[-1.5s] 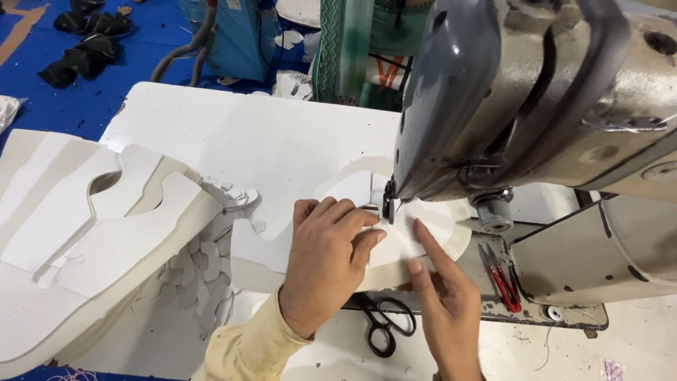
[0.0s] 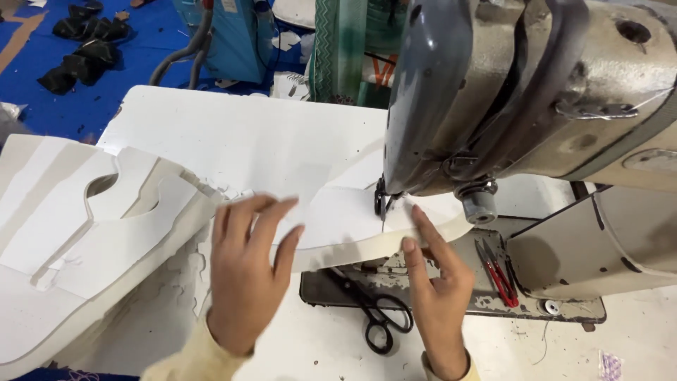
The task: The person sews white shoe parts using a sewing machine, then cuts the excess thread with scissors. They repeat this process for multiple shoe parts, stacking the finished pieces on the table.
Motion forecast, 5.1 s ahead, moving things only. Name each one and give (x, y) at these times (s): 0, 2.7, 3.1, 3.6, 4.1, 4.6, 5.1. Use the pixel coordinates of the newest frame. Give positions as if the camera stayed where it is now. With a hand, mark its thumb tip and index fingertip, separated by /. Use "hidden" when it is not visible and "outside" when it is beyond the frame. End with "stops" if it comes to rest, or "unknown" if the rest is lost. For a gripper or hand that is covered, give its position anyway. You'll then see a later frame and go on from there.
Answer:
white shoe upper with cream edge: (365, 217) (334, 226) stops
white shoe upper with cream edge: (76, 243) (59, 267) outside (372, 362) (366, 348) (366, 343) outside
small white U-shaped piece: hidden hidden hidden (213, 285) (189, 341) (330, 356) outside
left hand: (305, 233)/(299, 205) (85, 244)/(8, 245) outside (218, 280)/(201, 271) (199, 316)/(202, 309) (321, 352)/(327, 333) outside/(296, 368)
right hand: (405, 238)/(419, 210) (437, 362)/(428, 360) outside outside/(402, 360) (391, 367)/(400, 360) (385, 364)/(388, 343) outside

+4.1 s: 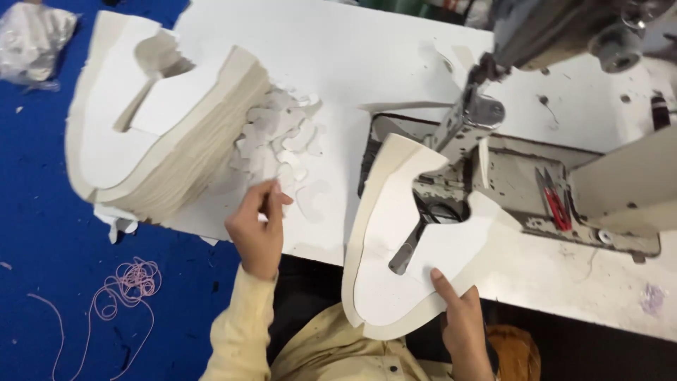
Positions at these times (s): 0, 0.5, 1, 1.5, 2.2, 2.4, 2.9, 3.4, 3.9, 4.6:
white shoe upper with cream edge: (418, 249) (421, 240) (411, 273) (419, 230) (417, 233) (418, 232) (420, 225) (421, 228) (420, 230) (432, 253)
small white U-shaped piece: (269, 206) (392, 241) (374, 266) (389, 221) (382, 217) (377, 236) (400, 285) (408, 267) (406, 268) (425, 289)
left hand: (279, 186)/(281, 181) (383, 237)/(391, 221) (359, 255)/(360, 246) (379, 215)/(381, 207) (372, 214)/(373, 206) (366, 231)/(366, 225) (386, 278)/(390, 270) (396, 264)/(396, 256) (395, 259)/(394, 250) (395, 282)/(399, 261)
right hand: (437, 271)/(442, 273) (435, 264)/(435, 253) (438, 313)/(430, 294) (442, 264)/(439, 250) (434, 266)/(428, 260) (435, 265)/(430, 257) (436, 263)/(428, 254) (438, 264)/(427, 258) (420, 271)/(421, 258) (445, 290)/(447, 272)

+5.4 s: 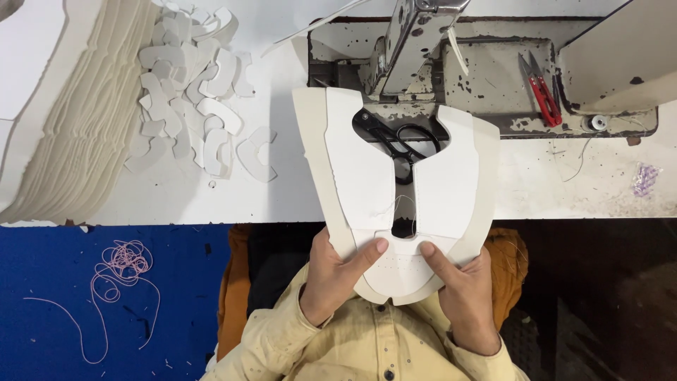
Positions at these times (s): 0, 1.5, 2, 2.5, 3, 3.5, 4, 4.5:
white shoe upper with cream edge: (402, 206) (403, 207) (403, 206) (402, 208) (423, 216) (405, 76) (438, 18) (454, 4)
small white U-shaped piece: (403, 246) (403, 247) (402, 246) (401, 248) (406, 268) (402, 129) (440, 23) (450, 13)
left hand: (383, 244)/(383, 227) (381, 243)/(383, 226) (382, 242)/(382, 224) (381, 244)/(376, 221) (382, 245)/(377, 219) (371, 122)/(365, 92) outside outside
right hand: (425, 247)/(427, 227) (425, 249)/(429, 228) (423, 248)/(427, 227) (421, 249)/(423, 231) (430, 252)/(457, 220) (433, 127)/(458, 93) (473, 19)/outside (487, 6)/outside

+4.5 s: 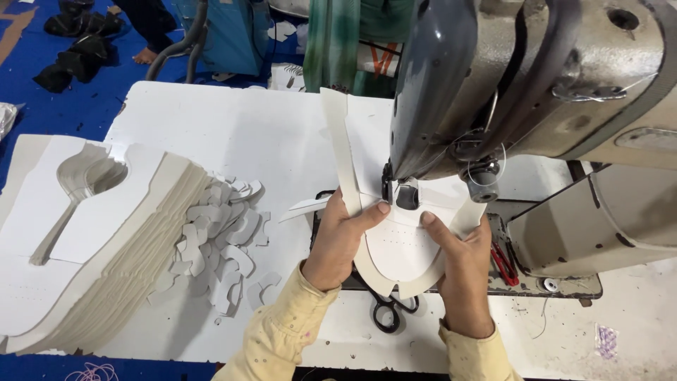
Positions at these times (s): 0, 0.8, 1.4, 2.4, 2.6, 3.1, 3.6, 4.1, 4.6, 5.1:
white shoe upper with cream edge: (407, 212) (392, 215) (375, 214) (383, 219) (386, 221) (397, 206) stops
small white U-shaped piece: (405, 216) (393, 210) (386, 206) (385, 208) (386, 204) (382, 197) (380, 191) stops
left hand: (385, 207)/(389, 189) (373, 195)/(376, 188) (368, 161)/(371, 163) (375, 199)/(373, 183) (374, 187)/(378, 173) (377, 204)/(377, 193) (369, 199)/(370, 194) (364, 197)/(364, 191) (364, 199)/(368, 196) (364, 199)/(367, 196)
right hand: (427, 215)/(449, 188) (401, 219)/(404, 203) (395, 223)/(406, 206) (416, 216)/(403, 202) (422, 222)/(404, 201) (529, 264)/(526, 240) (657, 274)/(652, 267) (670, 273)/(672, 274) (657, 277)/(674, 280) (649, 282)/(670, 280)

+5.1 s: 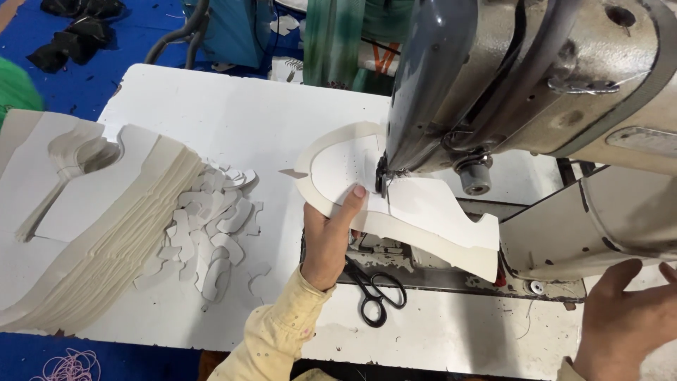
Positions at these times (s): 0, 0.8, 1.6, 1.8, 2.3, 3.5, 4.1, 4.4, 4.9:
white shoe upper with cream edge: hidden (283, 239) (259, 229) (253, 235) (252, 239) (250, 237) (228, 217) (174, 118) (138, 201)
white shoe upper with cream edge: (394, 201) (358, 216) stops
small white U-shaped piece: (374, 182) (363, 207) stops
black scissors: (368, 286) (368, 286) (356, 294) (355, 308) (348, 301) (374, 300) (381, 305) (383, 298) (371, 295)
left hand: (361, 189)/(364, 188) (333, 280)/(340, 273) (297, 228)/(304, 228) (290, 232)/(297, 225) (283, 238)/(291, 240) (285, 239)/(292, 235) (208, 216)/(209, 201) (143, 113)/(154, 105) (174, 208)/(186, 207)
right hand: (635, 285)/(655, 283) (525, 300)/(536, 288) (355, 325)/(362, 294) (347, 351)/(358, 329) (333, 345)/(356, 309) (371, 316)/(380, 282) (386, 324)/(386, 306) (391, 315)/(384, 303) (381, 311)/(377, 301)

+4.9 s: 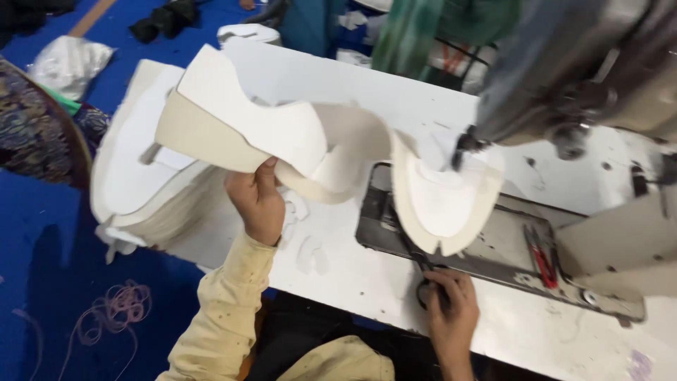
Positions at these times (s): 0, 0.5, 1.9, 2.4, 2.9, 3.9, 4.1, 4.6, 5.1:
white shoe upper with cream edge: (259, 132) (217, 150) (404, 102) hidden hidden hidden hidden hidden hidden
white shoe upper with cream edge: (434, 185) (434, 185) (434, 185) (434, 185) (434, 185) (436, 192) (434, 193) (429, 186) (420, 186)
black scissors: (423, 269) (410, 263) (419, 267) (400, 272) (421, 276) (443, 210) stops
left hand: (269, 153)/(277, 155) (219, 162)/(221, 151) (328, 191)/(327, 173) (285, 227)/(291, 217) (310, 242)/(305, 225) (433, 179)/(426, 166) (433, 178)/(425, 164) (431, 178)/(420, 163) (431, 189)/(423, 179)
right hand: (430, 286)/(428, 275) (429, 287)/(427, 278) (428, 285)/(423, 276) (421, 292)/(417, 281) (430, 292)/(425, 281) (429, 229)/(458, 201) (430, 228)/(456, 207) (463, 214)/(471, 187) (468, 229)/(482, 203)

